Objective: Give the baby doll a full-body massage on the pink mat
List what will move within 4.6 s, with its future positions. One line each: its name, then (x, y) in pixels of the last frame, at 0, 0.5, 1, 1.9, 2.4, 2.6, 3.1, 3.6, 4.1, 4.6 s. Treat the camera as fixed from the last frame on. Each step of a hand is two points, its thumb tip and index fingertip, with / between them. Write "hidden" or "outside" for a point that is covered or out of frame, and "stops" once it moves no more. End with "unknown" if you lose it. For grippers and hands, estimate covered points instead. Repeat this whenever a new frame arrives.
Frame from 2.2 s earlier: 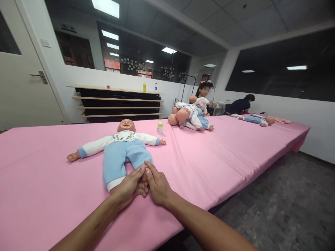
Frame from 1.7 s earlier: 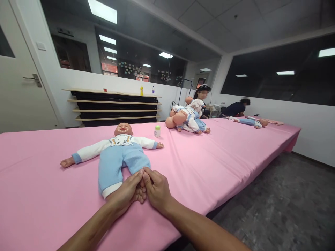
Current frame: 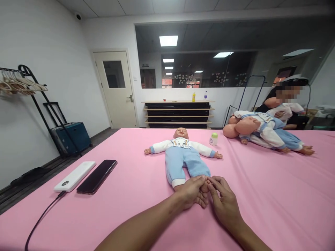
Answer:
baby doll in blue and white outfit: (182, 153) (184, 153) (185, 153) (184, 153) (186, 153) (185, 153) (185, 153) (190, 154) stops
left hand: (207, 175)/(209, 187) (205, 175)/(207, 187) (204, 174)/(211, 191) (205, 175)/(208, 190) (206, 175)/(209, 191) (207, 176)/(208, 191) (207, 176)/(210, 194) (212, 187)/(210, 181) (186, 204)/(182, 199) (185, 180)/(187, 175)
right hand: (210, 185)/(205, 178) (212, 185)/(205, 177) (208, 184)/(205, 179) (211, 183)/(204, 181) (211, 186)/(204, 178) (213, 184)/(207, 190) (213, 182)/(208, 187) (218, 183)/(213, 184) (213, 190)/(213, 190) (192, 184)/(189, 176)

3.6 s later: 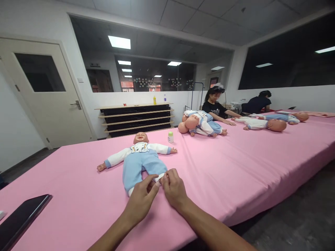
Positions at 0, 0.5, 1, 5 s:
left hand: (158, 182)/(159, 176) (141, 208)/(138, 204) (133, 186)/(137, 179) (134, 183)/(140, 184)
right hand: (167, 176)/(164, 178) (165, 183)/(165, 183) (140, 186)/(136, 180) unknown

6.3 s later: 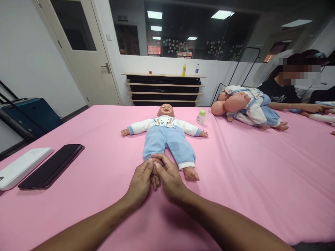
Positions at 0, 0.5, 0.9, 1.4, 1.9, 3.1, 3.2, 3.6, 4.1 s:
left hand: (153, 160)/(160, 172) (161, 167)/(166, 157) (153, 160)/(163, 165) (151, 160)/(166, 162) (149, 159)/(166, 161) (154, 161)/(165, 166) (159, 165)/(165, 172) (162, 167)/(162, 179) (163, 177)/(169, 172)
right hand: (156, 162)/(152, 158) (164, 155)/(157, 157) (157, 162)/(154, 158) (162, 156)/(156, 159) (153, 162)/(153, 160) (156, 177)/(154, 161) (156, 175)/(154, 159) (158, 172)/(155, 160) (182, 180)/(188, 173)

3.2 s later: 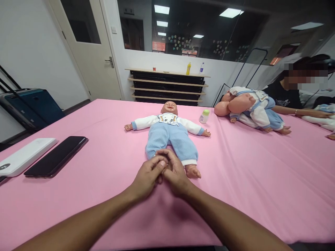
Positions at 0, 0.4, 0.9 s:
left hand: (164, 160)/(168, 167) (166, 162)/(165, 173) (167, 172)/(173, 167)
right hand: (160, 170)/(158, 154) (163, 167)/(159, 155) (185, 176)/(191, 169)

